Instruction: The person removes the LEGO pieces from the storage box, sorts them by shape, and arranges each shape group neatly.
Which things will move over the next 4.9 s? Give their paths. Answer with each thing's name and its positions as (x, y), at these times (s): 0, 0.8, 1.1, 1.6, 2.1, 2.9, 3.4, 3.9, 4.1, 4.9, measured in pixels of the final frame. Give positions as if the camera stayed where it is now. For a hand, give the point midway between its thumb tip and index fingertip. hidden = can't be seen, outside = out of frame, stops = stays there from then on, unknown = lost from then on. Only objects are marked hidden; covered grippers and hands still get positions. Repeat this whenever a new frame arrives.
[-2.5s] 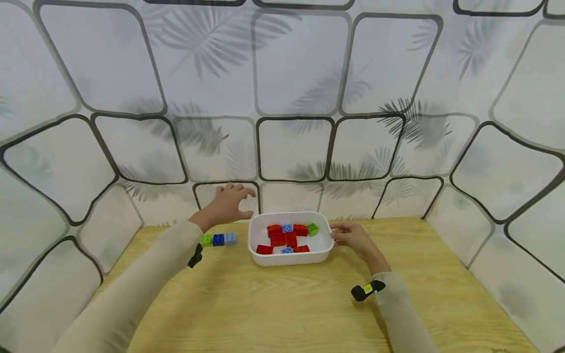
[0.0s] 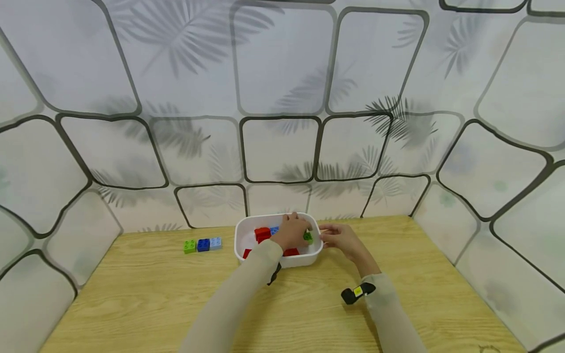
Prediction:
lime green square LEGO brick: (307, 235) (308, 240) (308, 240) (305, 238) (294, 230) (246, 220) (204, 222) (175, 235) (173, 238) (174, 248)
left hand: (311, 237) (310, 241) (308, 243) (305, 240) (293, 231) (245, 221) (202, 223) (173, 235) (171, 238) (171, 248)

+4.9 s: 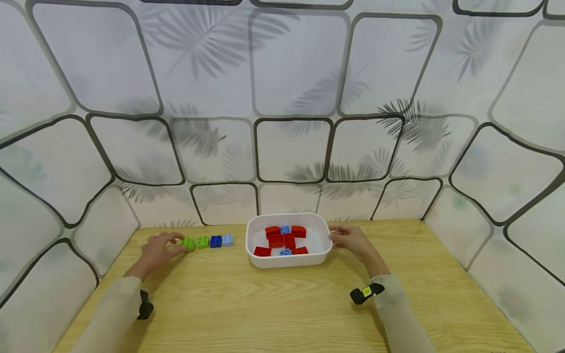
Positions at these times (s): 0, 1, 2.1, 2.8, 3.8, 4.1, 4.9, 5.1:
left hand: (185, 243) (184, 245) (187, 244) (185, 236) (261, 228) (277, 240) (287, 250) (286, 250)

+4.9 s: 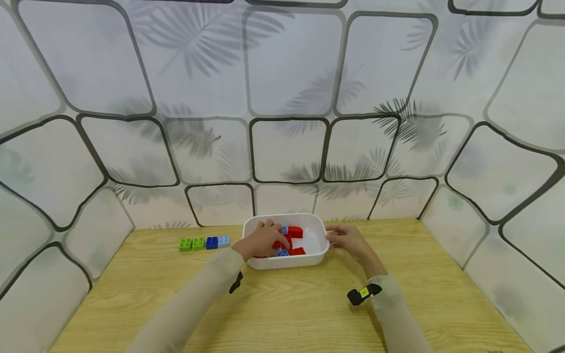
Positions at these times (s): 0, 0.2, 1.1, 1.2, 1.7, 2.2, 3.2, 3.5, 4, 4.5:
light blue square LEGO brick: (282, 253) (283, 252) (277, 248) (277, 249) (277, 253) (277, 251) (281, 245) (278, 238) (261, 229) (244, 226)
left hand: (284, 251) (283, 251) (275, 249) (274, 247) (278, 250) (280, 253) (283, 249) (280, 241) (262, 233) (246, 228)

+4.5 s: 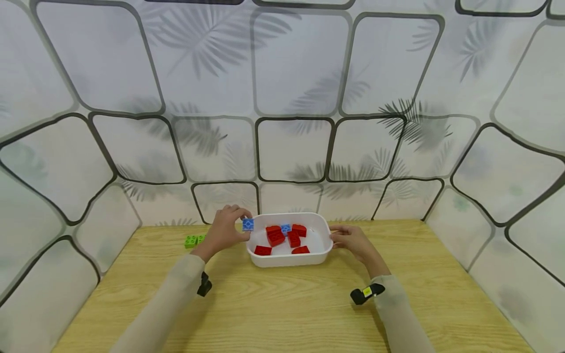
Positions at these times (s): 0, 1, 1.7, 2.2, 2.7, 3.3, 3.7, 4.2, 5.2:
light blue square LEGO brick: (248, 225) (179, 234) (166, 244) (172, 245) (176, 243) stops
left hand: (250, 226) (184, 236) (168, 246) (172, 247) (177, 245) (178, 244) (180, 243) (180, 241) (198, 215)

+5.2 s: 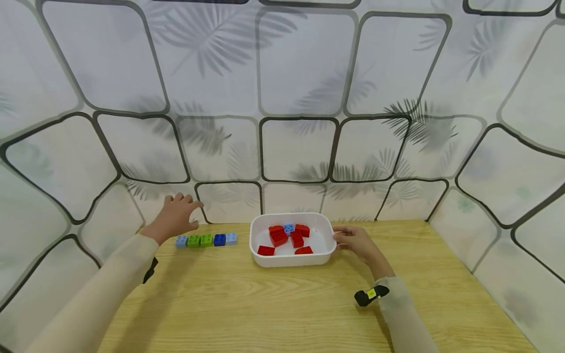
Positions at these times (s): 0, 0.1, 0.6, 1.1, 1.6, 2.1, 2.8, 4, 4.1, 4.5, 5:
left hand: (201, 214) (210, 209) (257, 207) (286, 216) (292, 227) (294, 230) (291, 232) (288, 235) (289, 235) (286, 233) (283, 228)

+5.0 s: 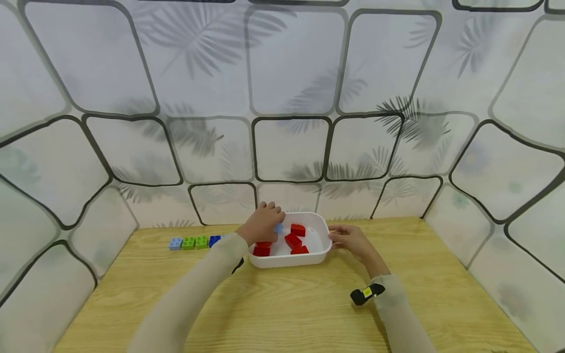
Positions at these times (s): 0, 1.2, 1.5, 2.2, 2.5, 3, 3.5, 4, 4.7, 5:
light blue square LEGO brick: (278, 228) (215, 216) (193, 221) (162, 235) (160, 240) (160, 246) stops
left hand: (278, 228) (214, 218) (192, 223) (160, 236) (159, 240) stops

